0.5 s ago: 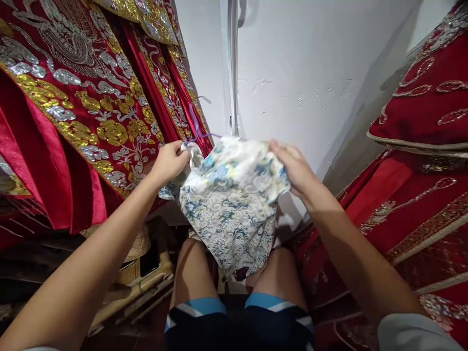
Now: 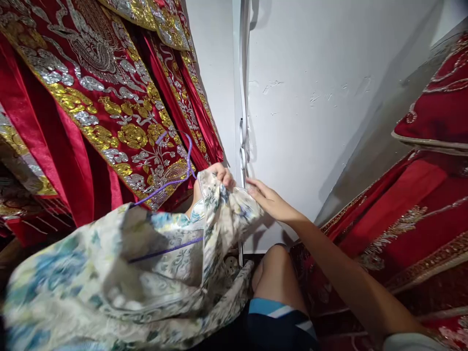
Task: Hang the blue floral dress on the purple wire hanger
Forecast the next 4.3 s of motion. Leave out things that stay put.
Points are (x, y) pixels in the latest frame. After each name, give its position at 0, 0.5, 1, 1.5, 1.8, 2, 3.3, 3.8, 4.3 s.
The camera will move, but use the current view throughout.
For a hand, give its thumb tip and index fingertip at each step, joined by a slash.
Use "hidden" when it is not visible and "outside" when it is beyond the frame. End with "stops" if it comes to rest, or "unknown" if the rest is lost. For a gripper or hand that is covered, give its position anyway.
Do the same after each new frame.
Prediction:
blue floral dress: (139, 278) (246, 204) (240, 213) (234, 214) (229, 213) (239, 206) (241, 203) (251, 239) (252, 274)
purple wire hanger: (179, 210) (255, 141) (240, 169) stops
left hand: (214, 165)/(220, 180) (194, 184)/(212, 183) (227, 232)/(223, 228) (227, 241)/(226, 237) (196, 244)/(185, 243) (240, 250)/(235, 240) (196, 149)/(200, 157) (207, 227)/(211, 237) (261, 242)/(266, 240)
right hand: (249, 189)/(242, 183) (307, 166)/(296, 169) (315, 199)/(316, 190) (243, 238)/(244, 254) (250, 242)/(252, 257) (247, 249)/(245, 261) (259, 211)/(259, 220) (269, 255)/(273, 269) unknown

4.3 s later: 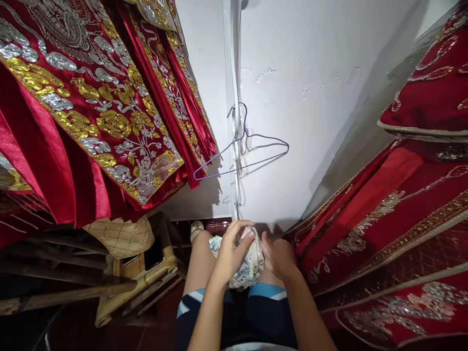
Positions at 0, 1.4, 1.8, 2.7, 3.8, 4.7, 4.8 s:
blue floral dress: (245, 261) (240, 213) (252, 222) (262, 230) (257, 228) (246, 212) (245, 212)
purple wire hanger: (243, 151) (243, 151) (248, 158) (252, 158) (252, 158) (249, 155) (248, 155)
left hand: (253, 231)/(258, 229) (190, 193)/(193, 190) (199, 167)/(198, 170) unknown

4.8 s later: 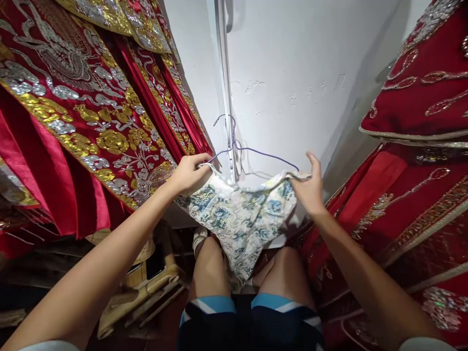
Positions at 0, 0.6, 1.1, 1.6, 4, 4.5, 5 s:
blue floral dress: (240, 219) (243, 213) (242, 209) (244, 208) (218, 205) (219, 217) (216, 207)
purple wire hanger: (240, 164) (231, 160) (234, 159) (235, 159) hidden hidden (226, 159)
left hand: (208, 166)/(214, 166) (203, 160)/(192, 165) (201, 173)/(210, 166) (208, 157)/(198, 172) unknown

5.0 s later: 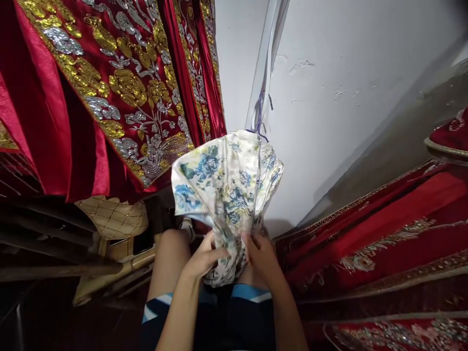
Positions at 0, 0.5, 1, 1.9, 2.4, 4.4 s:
blue floral dress: (228, 195) (237, 197) (240, 194) (242, 202) (252, 209) (281, 242)
left hand: (232, 241)/(232, 231) (230, 234)/(230, 224) (241, 246)/(239, 237) (252, 251)/(249, 261) (261, 158)/(264, 152) (274, 243)/(272, 252)
right hand: (241, 234)/(247, 253) (241, 245)/(247, 260) (245, 244)/(245, 255) (274, 147)/(269, 155) (275, 156)/(269, 167) unknown

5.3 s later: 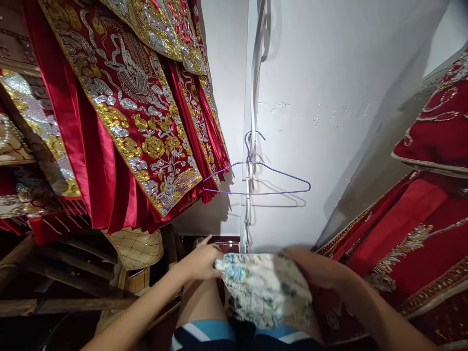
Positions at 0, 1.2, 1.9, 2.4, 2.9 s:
blue floral dress: (265, 288) (254, 241) (247, 240) (247, 236) (257, 239)
left hand: (224, 274)/(220, 273) (208, 211)/(207, 214) (194, 214)/(196, 212) (220, 180)/(221, 178) (224, 178)/(221, 163)
right hand: (277, 248)/(277, 264) (280, 200)/(283, 206) (278, 200)/(284, 206) (274, 203)/(282, 211) (300, 194)/(295, 193)

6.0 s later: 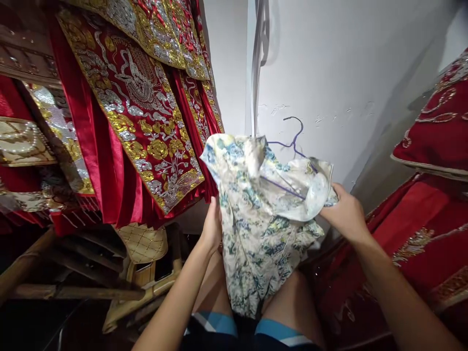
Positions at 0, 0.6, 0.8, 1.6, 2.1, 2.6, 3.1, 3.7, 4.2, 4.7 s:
blue floral dress: (260, 222) (246, 221) (250, 220) (251, 215) (247, 220) (250, 223) (241, 222) (248, 251) (269, 301) (249, 260)
purple wire hanger: (291, 166) (252, 177) stops
left hand: (213, 198)/(235, 197) (243, 250)/(240, 245) (252, 254)/(250, 248) (246, 257)/(249, 258) (259, 264)/(261, 265) (258, 182)/(258, 188) (181, 205)/(185, 198) (216, 232)/(217, 239) (265, 262)/(276, 257) (225, 241)/(212, 248)
right hand: (309, 203)/(317, 190) (294, 243)/(292, 239) (260, 246)/(258, 261) (248, 255)/(241, 266) (265, 182)/(258, 190) (262, 192)/(257, 202) (255, 248)/(252, 261) (256, 254)/(256, 273) unknown

